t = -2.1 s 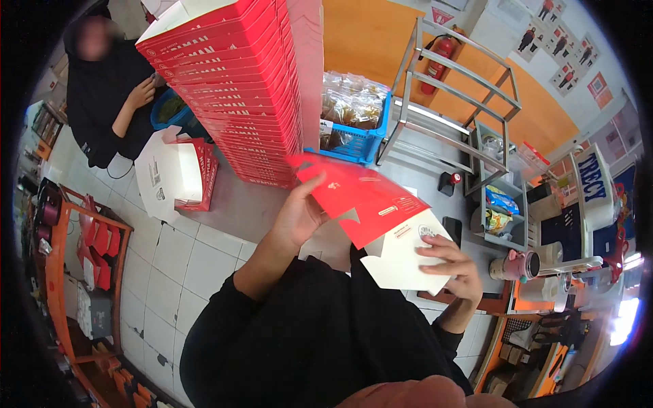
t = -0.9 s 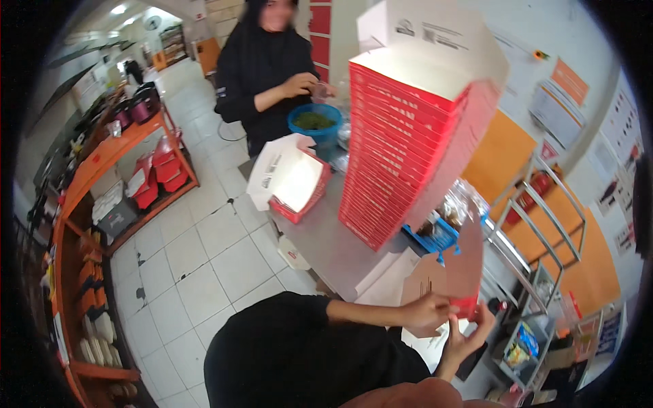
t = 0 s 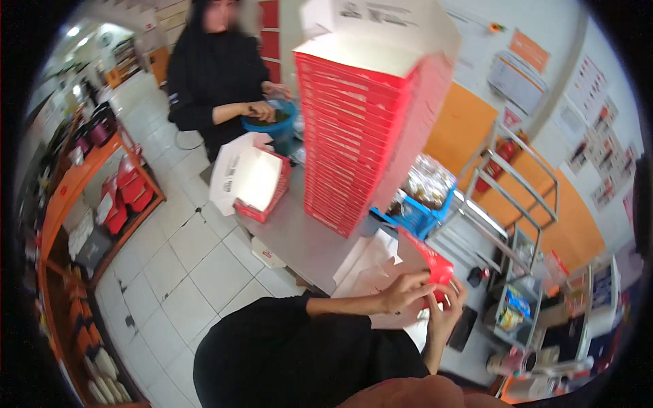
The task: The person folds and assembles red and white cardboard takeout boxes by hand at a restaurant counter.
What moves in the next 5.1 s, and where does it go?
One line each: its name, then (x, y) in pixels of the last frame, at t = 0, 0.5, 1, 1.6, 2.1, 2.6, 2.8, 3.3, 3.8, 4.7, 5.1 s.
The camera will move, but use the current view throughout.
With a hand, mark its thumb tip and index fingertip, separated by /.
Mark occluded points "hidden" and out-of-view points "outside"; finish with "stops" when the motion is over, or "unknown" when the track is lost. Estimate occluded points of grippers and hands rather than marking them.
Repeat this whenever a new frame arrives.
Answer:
red and white cardboard takeout box: (413, 277) (432, 274) (418, 266) (424, 248) (406, 262) (402, 269) (398, 274) (406, 257) (396, 270) (398, 268) (390, 266)
left hand: (432, 287)/(438, 283) (409, 307)/(426, 294) (418, 265)/(424, 258) (421, 276)/(422, 278) (419, 288)/(423, 281) (411, 269)/(421, 271) (408, 264)/(419, 266) (404, 280)/(412, 275) (368, 297)/(373, 250) (375, 282)/(381, 261) (368, 292)/(370, 281)
right hand: (428, 292)/(436, 286) (450, 293)/(466, 279) (437, 285)/(452, 270) (402, 284)/(446, 266) (427, 287)/(440, 278) (426, 289)/(432, 279) (422, 291)/(429, 285) (428, 284)/(447, 277) (421, 286)/(420, 284) (395, 298)/(416, 283) (400, 306)/(401, 298)

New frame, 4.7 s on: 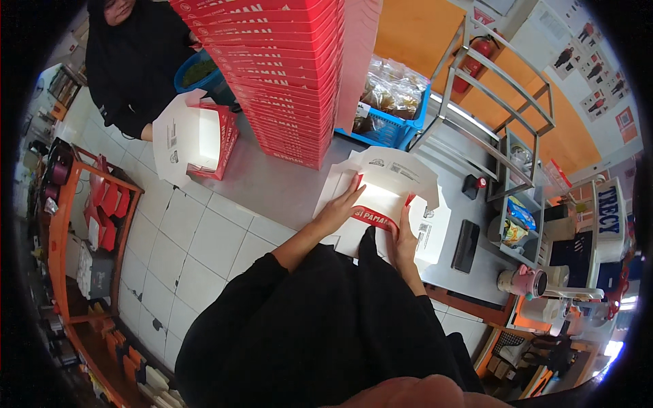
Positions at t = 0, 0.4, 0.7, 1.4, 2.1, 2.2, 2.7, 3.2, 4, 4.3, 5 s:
red and white cardboard takeout box: (384, 194) (373, 194) (277, 194) (206, 139) stops
red and white cardboard takeout box: (431, 230) (431, 230) (431, 230) (431, 230) (388, 209) (389, 209) (401, 210) (402, 188) (428, 192) (427, 193) (402, 214)
left hand: (363, 212)/(365, 187) (357, 225)/(357, 212) (285, 219)/(290, 210) (234, 160)/(229, 157) (347, 211)/(330, 191) (347, 209)/(331, 191) (343, 198)/(340, 191) (363, 189)/(371, 176) (420, 194)/(430, 193) (420, 207)/(428, 206) (413, 208)/(421, 204)
right hand: (389, 225)/(408, 206) (396, 234)/(395, 225) (392, 232)/(398, 215) (436, 229)/(449, 221) (429, 225)/(449, 225) (429, 224)/(449, 226) (443, 213)/(478, 207) (454, 215)/(451, 200) (439, 237)/(445, 213) (433, 223)/(442, 220) (430, 217)/(436, 214)

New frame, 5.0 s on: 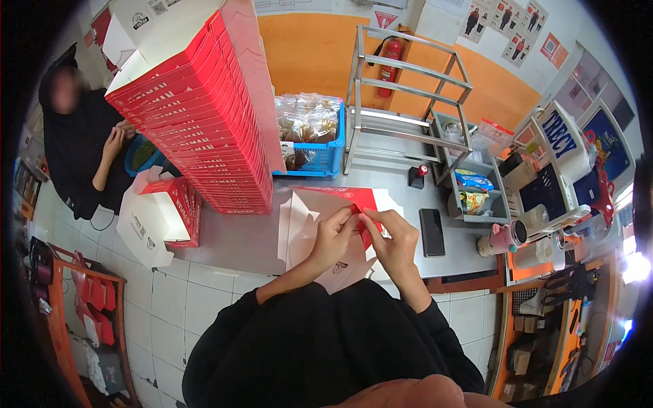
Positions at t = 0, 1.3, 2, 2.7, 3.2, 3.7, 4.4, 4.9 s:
red and white cardboard takeout box: (339, 224) (352, 210) (328, 194) (332, 230) (349, 219) (338, 230) (195, 239) (208, 238)
left hand: (355, 216)/(363, 210) (351, 203)/(355, 194) (356, 212)/(367, 203) (355, 223)/(360, 212) (353, 235)/(353, 218) (323, 262)/(312, 238) (217, 254)/(213, 241) (233, 255)/(225, 246)
right hand: (369, 218)/(372, 213) (396, 226)/(405, 204) (348, 232)/(378, 194) (382, 226)/(384, 214) (376, 212)/(388, 198) (367, 221)/(361, 218) (363, 207)/(353, 200) (375, 226)/(368, 224)

